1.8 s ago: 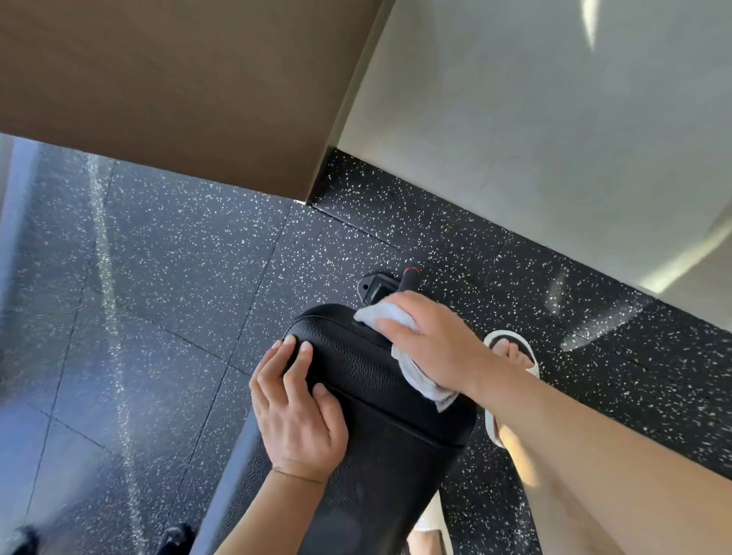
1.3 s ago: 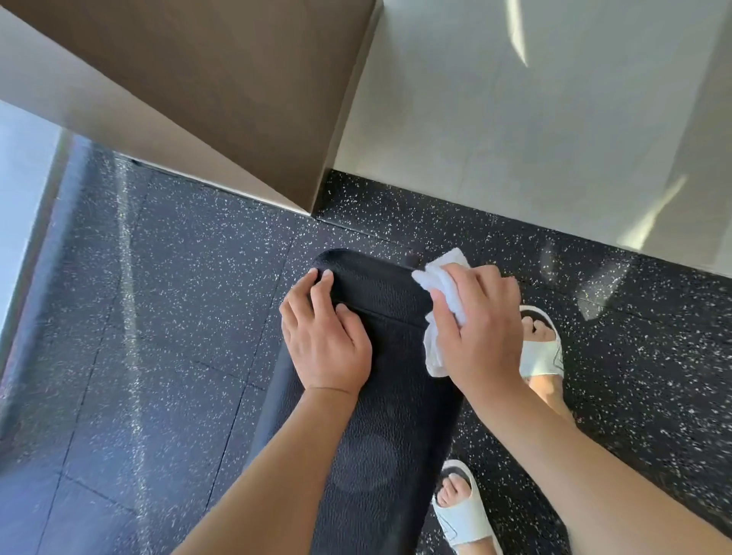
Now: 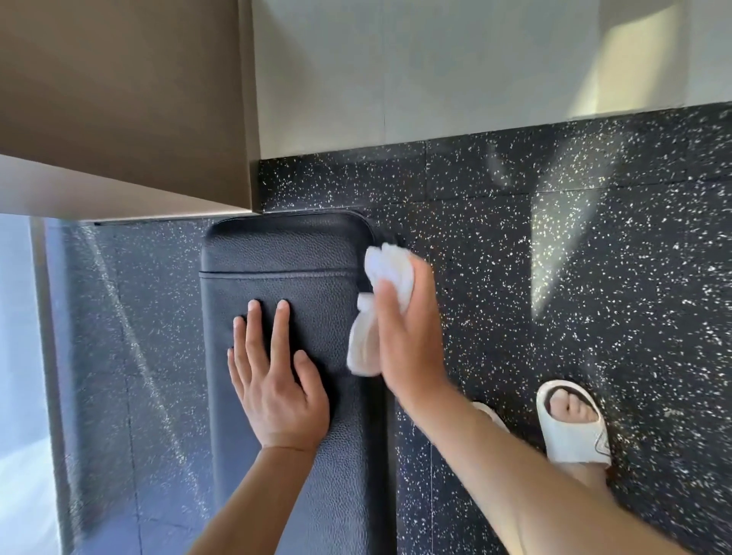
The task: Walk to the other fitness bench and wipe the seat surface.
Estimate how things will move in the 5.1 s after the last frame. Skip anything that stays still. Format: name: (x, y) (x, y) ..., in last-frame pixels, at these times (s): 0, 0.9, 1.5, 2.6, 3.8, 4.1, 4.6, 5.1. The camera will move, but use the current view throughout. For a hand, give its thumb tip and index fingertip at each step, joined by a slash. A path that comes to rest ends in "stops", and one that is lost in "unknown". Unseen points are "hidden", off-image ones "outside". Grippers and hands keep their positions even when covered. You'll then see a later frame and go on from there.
small white towel: (379, 303) (382, 404) (382, 432) (380, 387) (385, 537) (383, 420) (386, 466) outside
left hand: (295, 352)/(275, 305) (294, 352)/(276, 305) (294, 351)/(278, 305) (331, 494)/(322, 446) (334, 497)/(323, 445) (335, 496)/(325, 446) (334, 494)/(324, 442) outside/(337, 523)
right hand: (386, 279)/(391, 256) (393, 377)/(393, 349) (392, 405)/(395, 375) (385, 375)/(394, 349) (389, 511)/(394, 481) (388, 396)/(395, 370) (390, 441)/(390, 418) outside

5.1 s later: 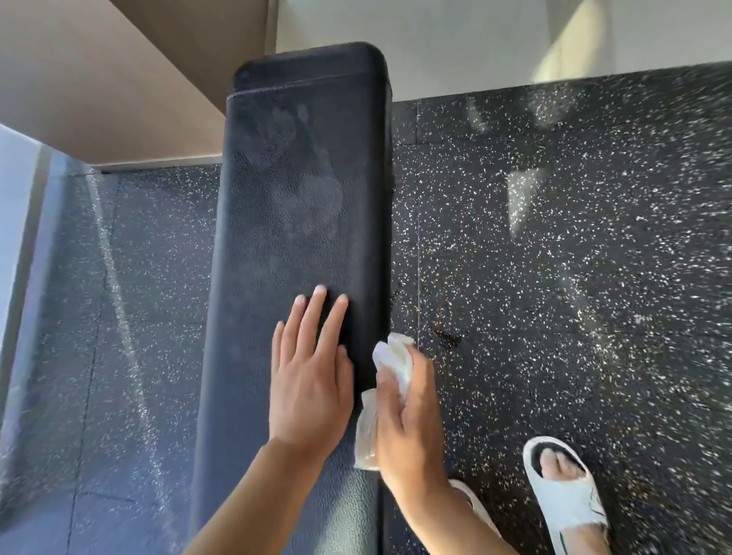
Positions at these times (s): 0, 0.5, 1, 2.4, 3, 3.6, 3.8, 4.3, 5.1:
small white towel: (381, 395) (377, 297) (383, 336) (388, 333) (388, 491) outside (362, 473) outside (385, 482)
left hand: (334, 349)/(336, 302) (331, 397)/(326, 349) (331, 397)/(327, 346) (326, 394)/(325, 345) (327, 397)/(327, 347) (325, 398)/(326, 349) (326, 398)/(325, 349) (301, 513)/(307, 462) outside/(300, 521)
right hand: (388, 371)/(393, 341) (387, 275)/(391, 253) (393, 306)/(391, 287) (391, 302)/(394, 285) (398, 458)/(394, 429) outside/(394, 538) (369, 466)/(377, 424) outside/(333, 542) (399, 462)/(397, 434)

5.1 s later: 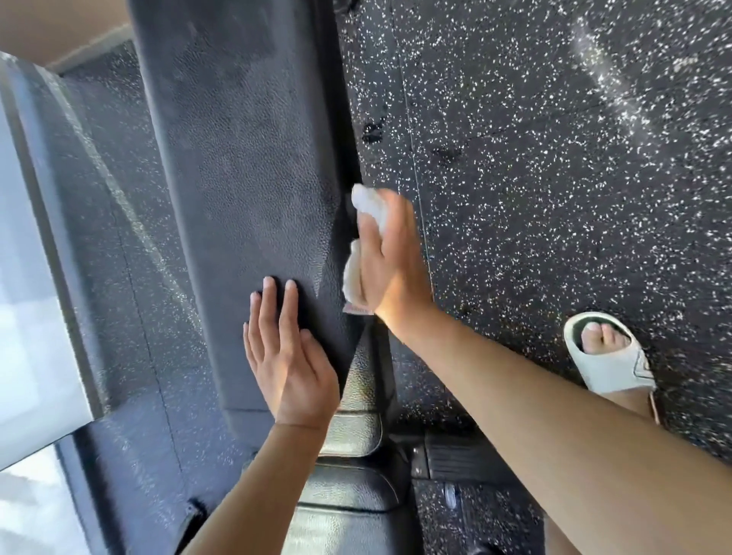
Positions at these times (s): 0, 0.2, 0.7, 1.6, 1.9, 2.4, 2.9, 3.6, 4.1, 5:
small white towel: (363, 243) (367, 299) (385, 389) (231, 125) (232, 288) (198, 76) outside (209, 129) (310, 384) hidden
left hand: (299, 330)/(285, 286) (299, 331)/(285, 288) (299, 332)/(285, 286) (293, 330)/(248, 305) (293, 331)/(250, 309) (271, 237)/(240, 219) (265, 161)/(229, 155) (304, 314)/(269, 306) (372, 470)/(328, 454) unknown
right hand: (370, 216)/(370, 198) (378, 269)/(376, 249) (390, 351)/(383, 334) (219, 114)/(211, 101) (228, 292)/(215, 281) (194, 68)/(173, 72) outside (203, 119)/(183, 122) (314, 366)/(281, 385) unknown

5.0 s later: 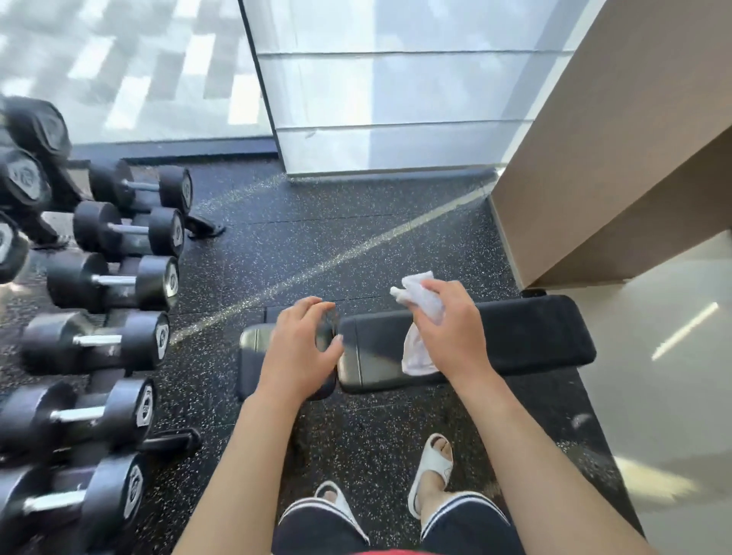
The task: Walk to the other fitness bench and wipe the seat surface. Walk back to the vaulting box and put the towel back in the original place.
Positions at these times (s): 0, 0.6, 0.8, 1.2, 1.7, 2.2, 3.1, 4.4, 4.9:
small white towel: (420, 320) (422, 235) (413, 193) (406, 119) (278, 166) outside hidden hidden hidden
left hand: (339, 337)/(330, 307) (300, 223)/(289, 185) (288, 201)/(276, 168) (284, 155)/(264, 129) (140, 283)/(96, 261) outside unknown
right hand: (411, 305)/(422, 286) (405, 211)/(424, 187) (392, 169)/(412, 148) (388, 100)/(394, 72) (251, 156)/(242, 120) outside unknown

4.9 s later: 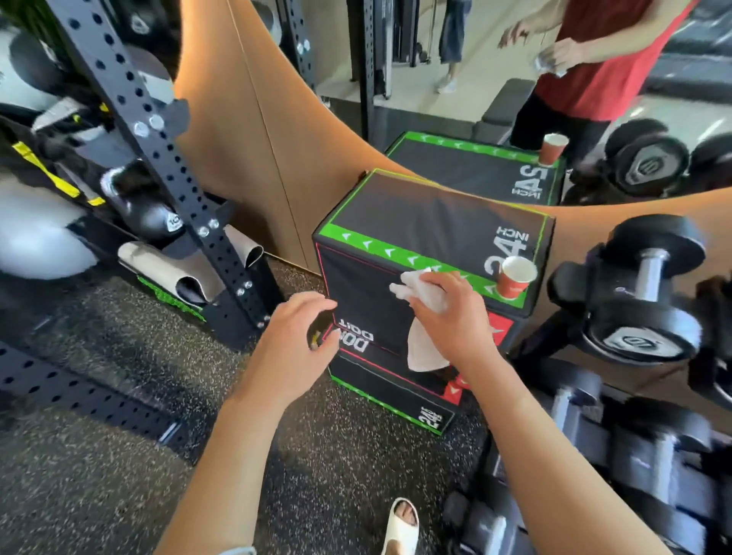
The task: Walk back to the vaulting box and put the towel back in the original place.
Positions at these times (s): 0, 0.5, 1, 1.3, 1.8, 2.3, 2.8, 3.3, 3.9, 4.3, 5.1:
small white towel: (423, 316) (413, 244) (401, 222) (403, 235) (412, 238) (431, 244) (433, 245) (430, 241) (429, 242) (433, 237) (424, 247)
left hand: (334, 328)/(335, 305) (356, 238)/(359, 222) (373, 212)/(380, 196) (384, 228)/(388, 216) (396, 249)/(402, 239) (417, 236)/(415, 234) (418, 234)/(413, 235) (417, 250)/(428, 234) (415, 269)/(420, 249) (397, 253)/(419, 240) (409, 255)/(417, 240)
right hand: (413, 299)/(420, 281) (408, 231)/(416, 221) (402, 209)/(414, 208) (399, 231)/(417, 227) (416, 253)/(420, 245) (457, 252)/(457, 255) (461, 241)/(462, 242) (439, 249)/(443, 237) (430, 267)/(438, 257) (464, 258)/(453, 247) (436, 259)/(439, 239)

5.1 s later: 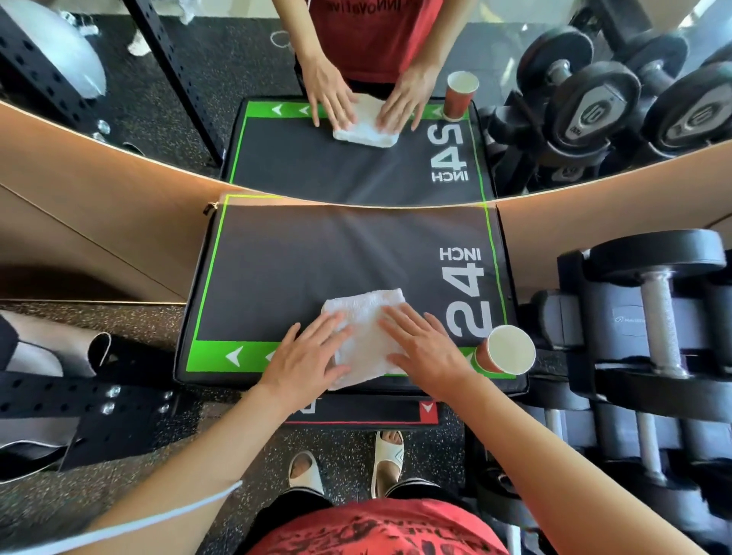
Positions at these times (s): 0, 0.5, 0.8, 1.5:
small white towel: (364, 336) (323, 311) (272, 270) (249, 239)
left hand: (349, 365)/(349, 325) (306, 333)/(312, 296) (253, 292)/(262, 256) (231, 265)/(238, 235)
right hand: (389, 352)/(380, 314) (337, 327)/(332, 289) (285, 288)/(283, 253) (271, 267)/(273, 238)

